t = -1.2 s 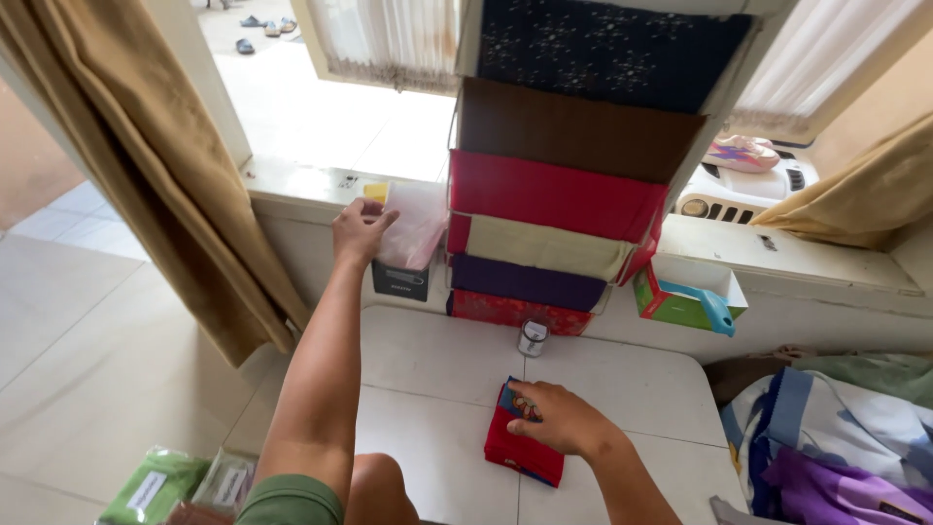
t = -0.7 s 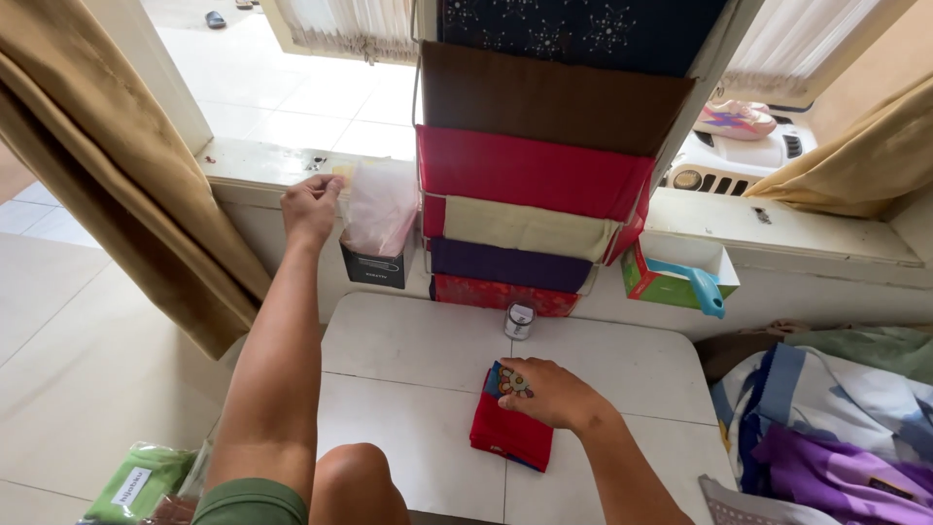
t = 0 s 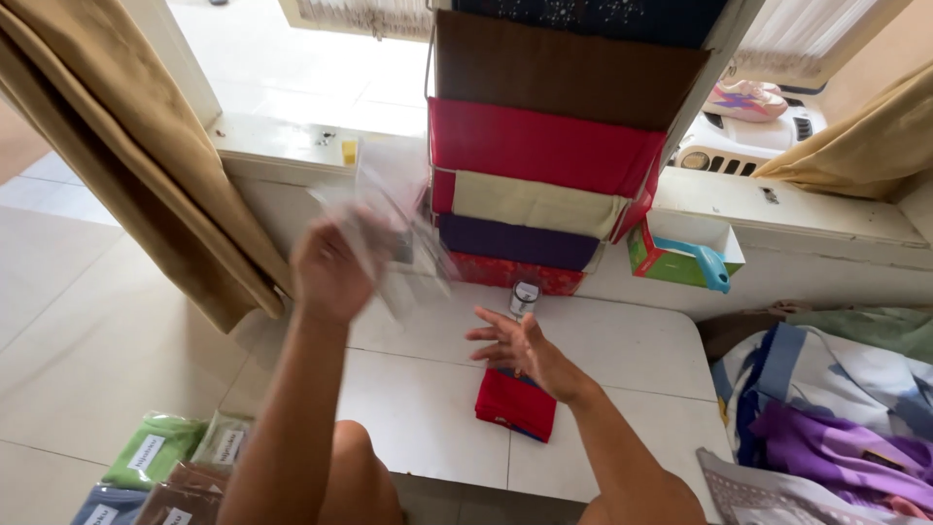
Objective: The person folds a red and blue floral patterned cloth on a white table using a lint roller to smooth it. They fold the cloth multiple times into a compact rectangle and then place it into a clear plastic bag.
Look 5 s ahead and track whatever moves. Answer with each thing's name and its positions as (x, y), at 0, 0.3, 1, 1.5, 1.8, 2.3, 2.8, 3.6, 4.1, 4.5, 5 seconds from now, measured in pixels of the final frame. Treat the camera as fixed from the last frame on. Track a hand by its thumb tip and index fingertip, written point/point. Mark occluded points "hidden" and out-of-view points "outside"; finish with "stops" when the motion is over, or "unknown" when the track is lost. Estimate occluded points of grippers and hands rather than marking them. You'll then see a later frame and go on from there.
red and blue floral cloth: (516, 400) (516, 400) (516, 400) (516, 400) (516, 400) (516, 400) (524, 376) (542, 378) (516, 332) (523, 337) (526, 311)
clear plastic bag: (386, 241) (454, 320) (496, 257) (463, 269) (462, 263) (422, 294) (413, 320) stops
left hand: (332, 219)/(345, 225) (431, 292)/(445, 282) (419, 274)/(493, 271) (498, 312)/(496, 299) (475, 291)/(477, 291) (461, 360)/(467, 344) (470, 402)/(472, 349) (530, 378)/(532, 366) (501, 329)/(496, 316) (505, 337)/(505, 317) (458, 324)/(497, 290)
right hand: (537, 311)/(476, 310) (502, 331)/(510, 280) (559, 301)/(573, 305) (534, 326)/(572, 268) (531, 341)/(575, 270) (547, 371)/(581, 350) (527, 373)/(551, 362) (572, 354)/(556, 333) (533, 335)/(537, 316) (548, 344)/(549, 309) (550, 298)/(531, 302)

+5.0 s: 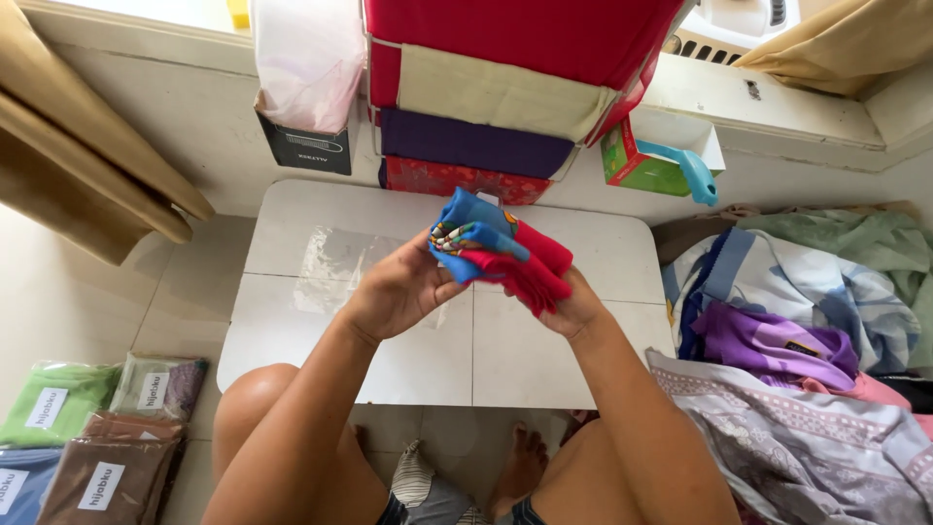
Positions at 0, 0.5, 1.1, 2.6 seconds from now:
red and blue floral cloth: (500, 252) (459, 268) (468, 278) (483, 349)
clear plastic bag: (357, 271) (357, 271) (357, 271) (389, 283)
left hand: (418, 270)/(461, 221) (459, 281)/(461, 247) (487, 267)/(463, 248) (430, 296)/(429, 298)
right hand: (528, 234)/(505, 238) (495, 295)/(468, 258) (470, 317)/(467, 274) (497, 354)/(469, 333)

